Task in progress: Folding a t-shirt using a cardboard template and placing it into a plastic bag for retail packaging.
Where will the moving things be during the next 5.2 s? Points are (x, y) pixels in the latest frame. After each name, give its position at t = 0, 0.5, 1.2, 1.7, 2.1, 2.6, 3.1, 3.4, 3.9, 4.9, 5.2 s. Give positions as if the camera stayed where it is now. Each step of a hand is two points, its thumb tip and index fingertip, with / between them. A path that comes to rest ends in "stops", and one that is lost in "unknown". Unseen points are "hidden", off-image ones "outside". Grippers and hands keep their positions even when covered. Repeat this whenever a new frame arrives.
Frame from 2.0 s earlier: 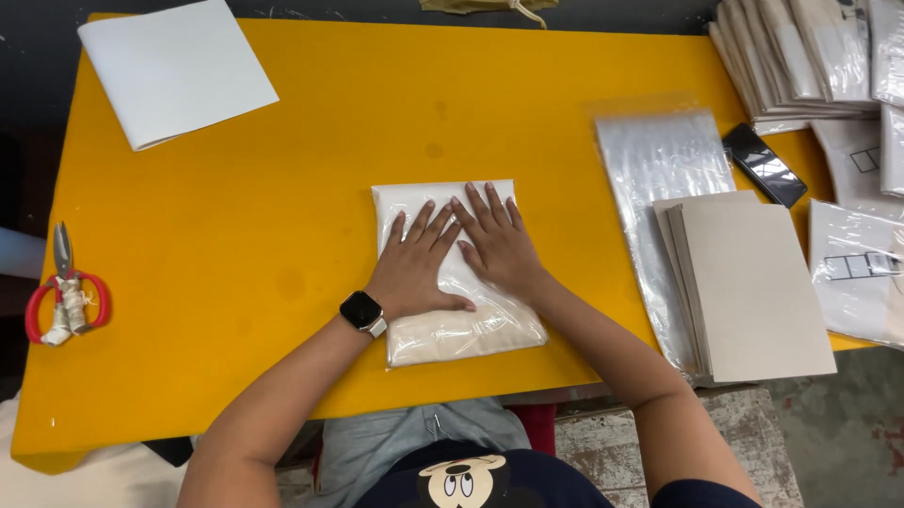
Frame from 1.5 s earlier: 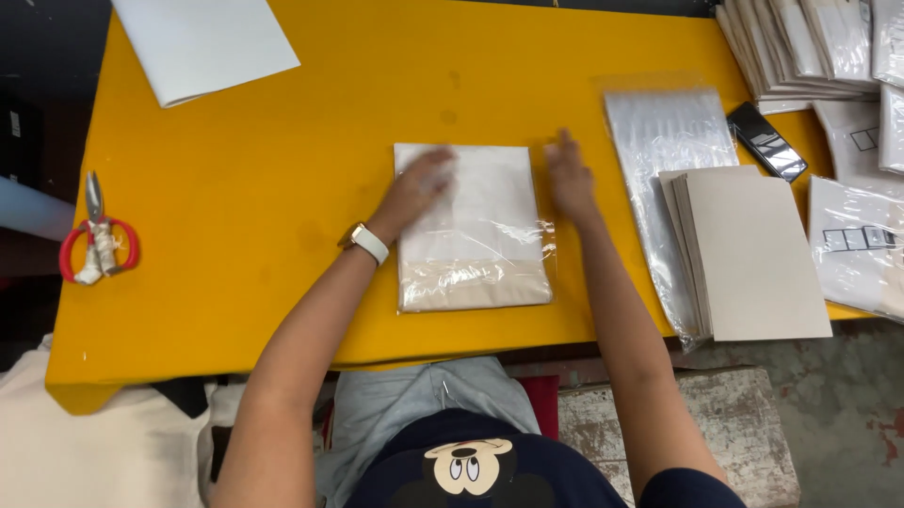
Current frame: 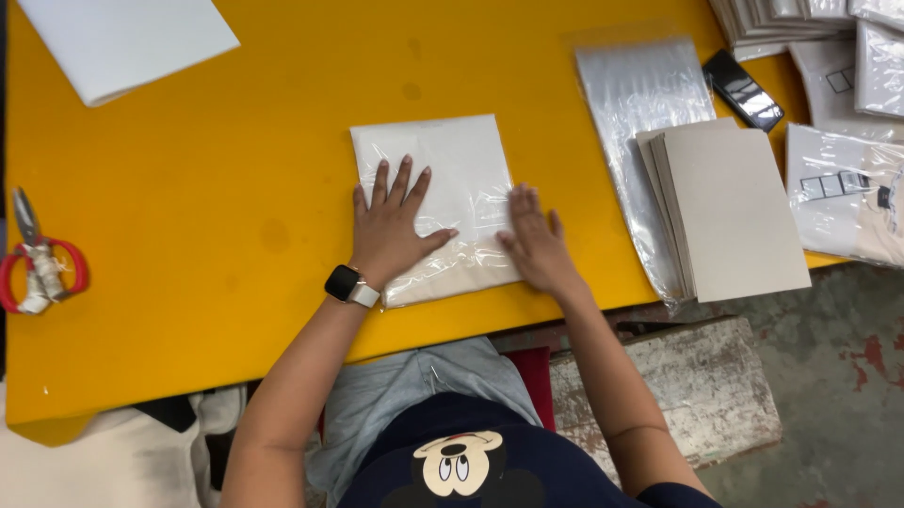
folded t-shirt in clear plastic bag: (438, 209) (436, 222) (419, 194) (427, 206) (427, 206) (436, 252) (461, 313) (474, 310) outside stops
left hand: (453, 225)/(424, 169) (445, 194)/(433, 151) (387, 167)/(349, 136) (341, 255)/(360, 226) (451, 244)/(417, 202) (434, 294)/(424, 235) (446, 363)/(458, 303) (383, 290)/(379, 243) (399, 292)/(396, 252) outside outside
right hand: (500, 226)/(512, 188) (446, 183)/(434, 146) (518, 140)/(533, 124) (586, 188)/(589, 174) (422, 203)/(400, 177) (519, 207)/(524, 213) (528, 360)/(516, 343) (536, 333)/(535, 303) (776, 162)/(751, 86) (376, 300)/(366, 286) (205, 440)/(179, 440)

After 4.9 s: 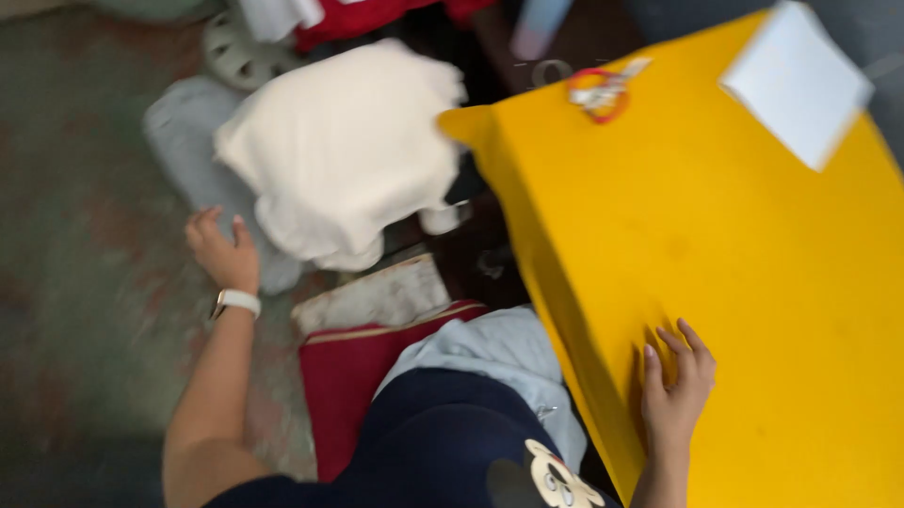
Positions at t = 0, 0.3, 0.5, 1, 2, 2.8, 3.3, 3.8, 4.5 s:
cream t-shirt with hang tags: (343, 148) (343, 148) (336, 139) (317, 126) outside (668, 177) (630, 238) (696, 296) (722, 309)
left hand: (247, 218)/(229, 207) (274, 234)/(269, 233) (272, 222)/(257, 225) (311, 214)/(316, 211) unknown
right hand: (647, 348)/(655, 333) (490, 283)/(482, 264) (420, 293)/(410, 284) (374, 256)/(366, 196) (442, 40)/(434, 46) (890, 495)/outside outside outside outside

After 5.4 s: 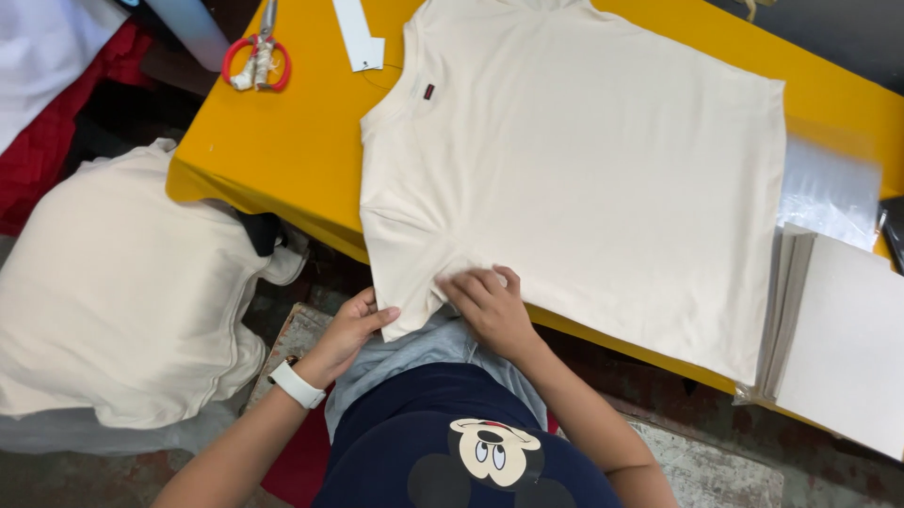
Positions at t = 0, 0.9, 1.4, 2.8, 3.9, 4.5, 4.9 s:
cream t-shirt with hang tags: (565, 183) (569, 179) (587, 178) (587, 178) (587, 178) (569, 177) (568, 172)
red-handled scissors: (261, 51) (261, 51) (261, 51) (361, 6) (317, 9) stops
left hand: (400, 310)/(403, 288) (380, 143)/(382, 128) (401, 4)/(397, 8) (344, 1)/outside (317, 33)/(301, 1) (421, 2)/outside (421, 4)/outside
right hand: (458, 297)/(441, 283) (718, 383)/(708, 369) (498, 112)/(490, 98) (405, 45)/(423, 10) (403, 43)/outside outside outside

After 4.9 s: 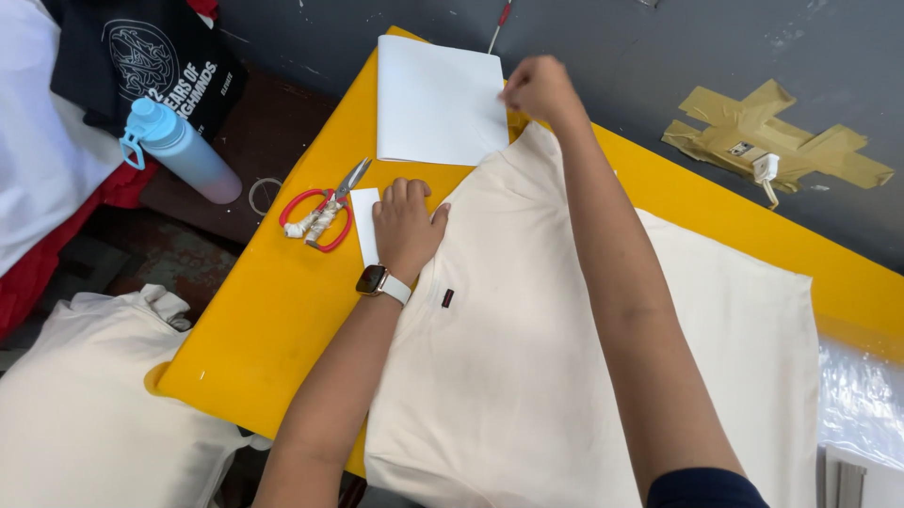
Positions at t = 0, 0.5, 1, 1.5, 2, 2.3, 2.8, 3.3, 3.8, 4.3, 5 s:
left hand: (445, 204)/(427, 196) (449, 208)/(429, 199) (451, 211)/(432, 206) (450, 205)/(428, 198) (444, 206)/(434, 207) (436, 198)/(429, 202) (446, 205)/(436, 203) (442, 211)/(434, 201) (432, 206)/(427, 171) (423, 316)/(425, 258) (456, 498)/(472, 448)
right hand: (505, 100)/(506, 101) (749, 282)/(723, 302) outside (549, 126)/(551, 116) (600, 172)/(616, 168) (571, 157)/(575, 148) (503, 168)/(489, 154) (494, 164)/(498, 151) (566, 170)/(568, 138) outside outside

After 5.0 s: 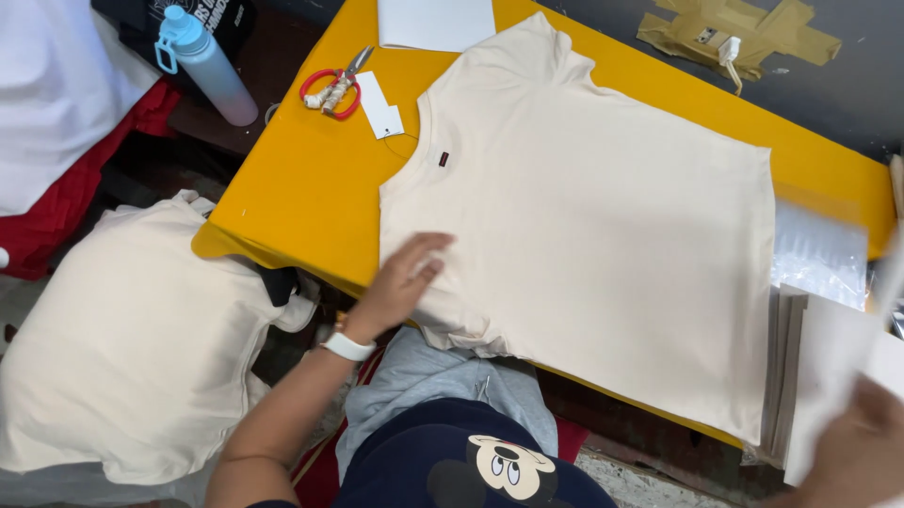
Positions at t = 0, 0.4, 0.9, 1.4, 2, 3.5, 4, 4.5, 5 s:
cream t-shirt with hang tags: (579, 240) (579, 240) (579, 240) (579, 240) (579, 240) (596, 206) (583, 200) (572, 198) (562, 188)
grey cardboard template sheet: (879, 317) (494, 264) (466, 180) (455, 170) (453, 172) (502, 169) (492, 151) stops
left hand: (442, 263)/(455, 239) (435, 261)/(440, 228) (399, 191)/(398, 172) (389, 167)/(385, 175) (391, 178)/(388, 177) (473, 111)/(465, 130) (475, 122)/(452, 133) (468, 118)/(449, 134) (470, 121)/(443, 129)
right hand: (864, 408)/(865, 383) (544, 242)/(563, 189) (499, 155)/(504, 132) (451, 229)/(440, 186) (454, 233)/(441, 188) (484, 217)/(467, 182) (552, 261)/(546, 205) (658, 415)/(652, 405) (717, 286)/(743, 267)

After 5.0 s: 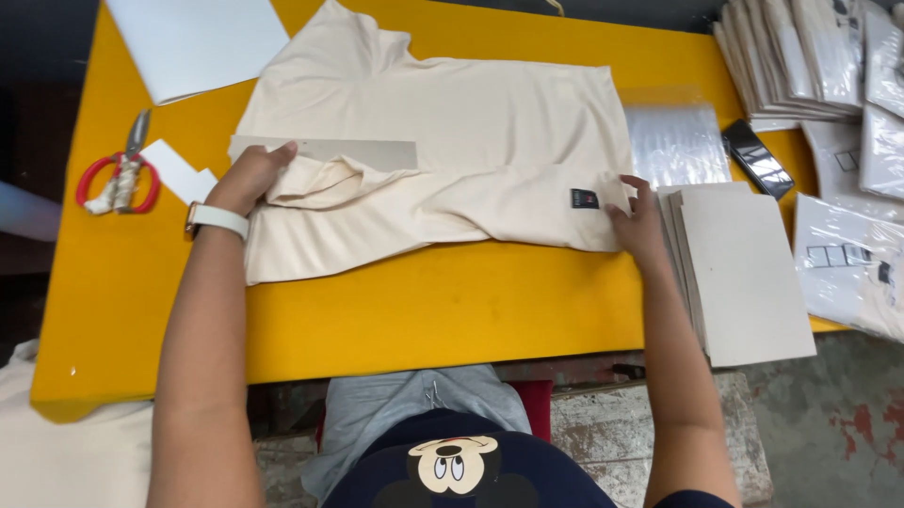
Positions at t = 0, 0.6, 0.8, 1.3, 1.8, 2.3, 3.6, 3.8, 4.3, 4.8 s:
cream t-shirt with hang tags: (441, 158) (438, 163) (442, 162) (440, 167) (438, 169) (450, 169) (446, 165) (442, 166) (426, 196) (438, 198)
left hand: (299, 143)/(279, 157) (296, 146)/(270, 154) (301, 149)/(273, 156) (296, 157)/(276, 161) (272, 169)/(268, 158) (190, 275)/(155, 268) (294, 193)/(289, 162) (294, 192)/(289, 161) (273, 172)/(282, 167) (352, 194)/(319, 152)
right hand: (608, 207)/(623, 179) (442, 234)/(425, 226) (383, 217)/(380, 218) (359, 235)/(359, 226) (308, 224)/(290, 218) (313, 222)/(292, 216) (322, 46)/(292, 14) (330, 34)/(336, 32) (325, 312)/(343, 296) (333, 325)/(347, 300)

